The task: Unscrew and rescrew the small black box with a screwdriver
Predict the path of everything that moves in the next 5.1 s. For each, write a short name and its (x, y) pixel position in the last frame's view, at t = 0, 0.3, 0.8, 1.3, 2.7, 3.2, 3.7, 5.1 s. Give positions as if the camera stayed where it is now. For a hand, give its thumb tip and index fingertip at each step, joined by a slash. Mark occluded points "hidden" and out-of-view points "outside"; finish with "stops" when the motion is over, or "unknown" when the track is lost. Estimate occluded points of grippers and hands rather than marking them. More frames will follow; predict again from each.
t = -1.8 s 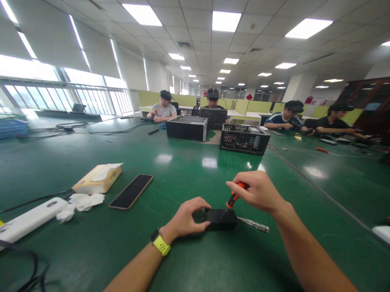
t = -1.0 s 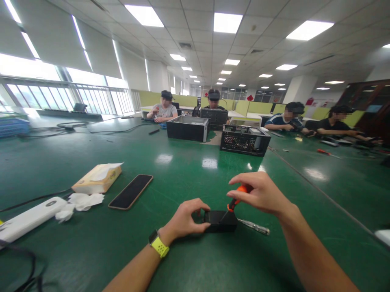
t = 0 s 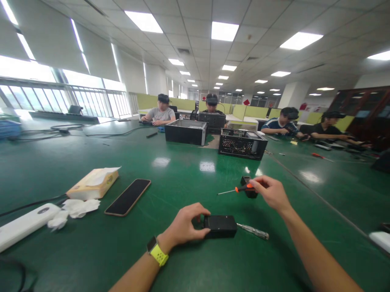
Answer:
orange and black screwdriver: (239, 189) (237, 203) stops
clear tester screwdriver: (252, 230) (252, 230) (248, 228) (246, 236) (247, 241) hidden hidden (251, 222)
right hand: (250, 181)/(251, 186) (246, 202)/(247, 204) (254, 236)/(253, 230) (253, 244)/(250, 240) (253, 248)/(256, 253) unknown

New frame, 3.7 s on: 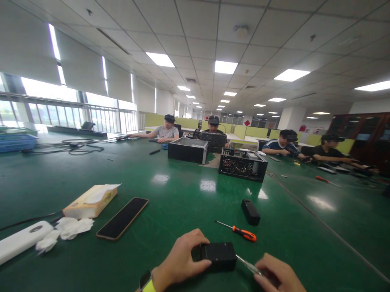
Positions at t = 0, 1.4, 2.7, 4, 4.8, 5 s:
small black box: (218, 256) (218, 253) (219, 255) (243, 213) (235, 204) (235, 204)
left hand: (208, 265)/(210, 249) (206, 264)/(209, 247) (208, 263)/(209, 247) (203, 243)/(205, 234) stops

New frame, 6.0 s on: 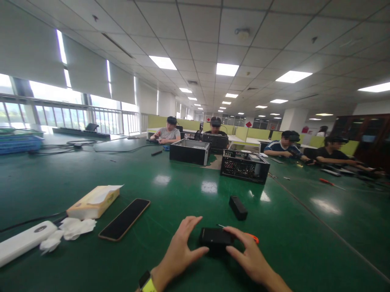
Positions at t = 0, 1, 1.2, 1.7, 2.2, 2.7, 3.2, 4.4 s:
small black box: (216, 238) (212, 250) stops
orange and black screwdriver: (251, 238) (250, 220) (246, 224) (244, 226) (236, 220) (232, 213) (231, 217) (226, 219)
left hand: (206, 249)/(204, 220) (208, 254)/(206, 242) stops
right hand: (229, 245)/(225, 229) (262, 216)/(256, 214) (262, 216)/(257, 213) (258, 217)/(254, 214) (248, 212)/(241, 206) (233, 213)/(228, 210) (232, 214)/(231, 215) (224, 219)/(225, 219)

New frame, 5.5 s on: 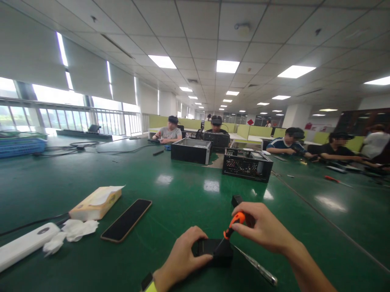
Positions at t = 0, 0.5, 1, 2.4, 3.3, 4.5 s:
orange and black screwdriver: (229, 232) (230, 233) (229, 233) (233, 237) (243, 229) (240, 233)
clear tester screwdriver: (257, 265) (257, 265) (257, 265) (257, 265) (257, 265) (240, 264)
right hand: (235, 226)/(236, 226) (235, 227)/(240, 228) (235, 229)/(236, 229) (236, 231)/(249, 233) (251, 233)/(251, 232) (251, 270)/(252, 273)

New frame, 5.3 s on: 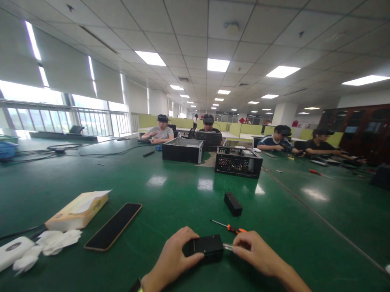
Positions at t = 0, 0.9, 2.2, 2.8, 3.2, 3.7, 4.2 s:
small black box: (233, 204) (233, 204) (233, 204) (218, 217) (204, 237) (207, 242) (207, 242)
small black box: (207, 247) (207, 248) (271, 216) stops
orange and black screwdriver: (232, 229) (232, 229) (232, 229) (231, 224) (231, 222) (236, 219) (246, 215)
clear tester screwdriver: (230, 247) (247, 261) (244, 273) stops
left hand: (202, 254)/(201, 242) (203, 255)/(203, 239) (196, 237)/(196, 221) (196, 239)/(193, 215) (196, 243)/(197, 224) (200, 244)/(198, 234) (200, 244)/(199, 233)
right hand: (233, 250)/(236, 256) (242, 255)/(243, 253) (240, 209)/(249, 203) (228, 224)/(226, 214) (227, 234)/(223, 221) (236, 220)/(236, 218) (244, 213)/(240, 205)

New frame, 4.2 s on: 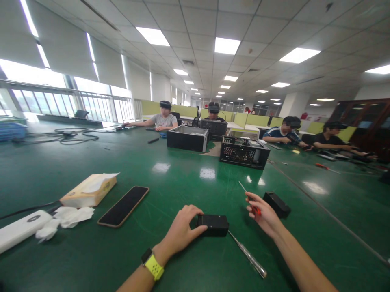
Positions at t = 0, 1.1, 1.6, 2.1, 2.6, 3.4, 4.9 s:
orange and black screwdriver: (252, 203) (252, 197) (241, 204) (241, 202) (227, 196) (232, 200) (233, 202)
right hand: (249, 201)/(245, 194) (259, 192)/(251, 194) (246, 197)/(245, 200) (243, 196)/(242, 200) (226, 190)/(225, 183) (232, 189)/(237, 192) (232, 195)/(233, 196)

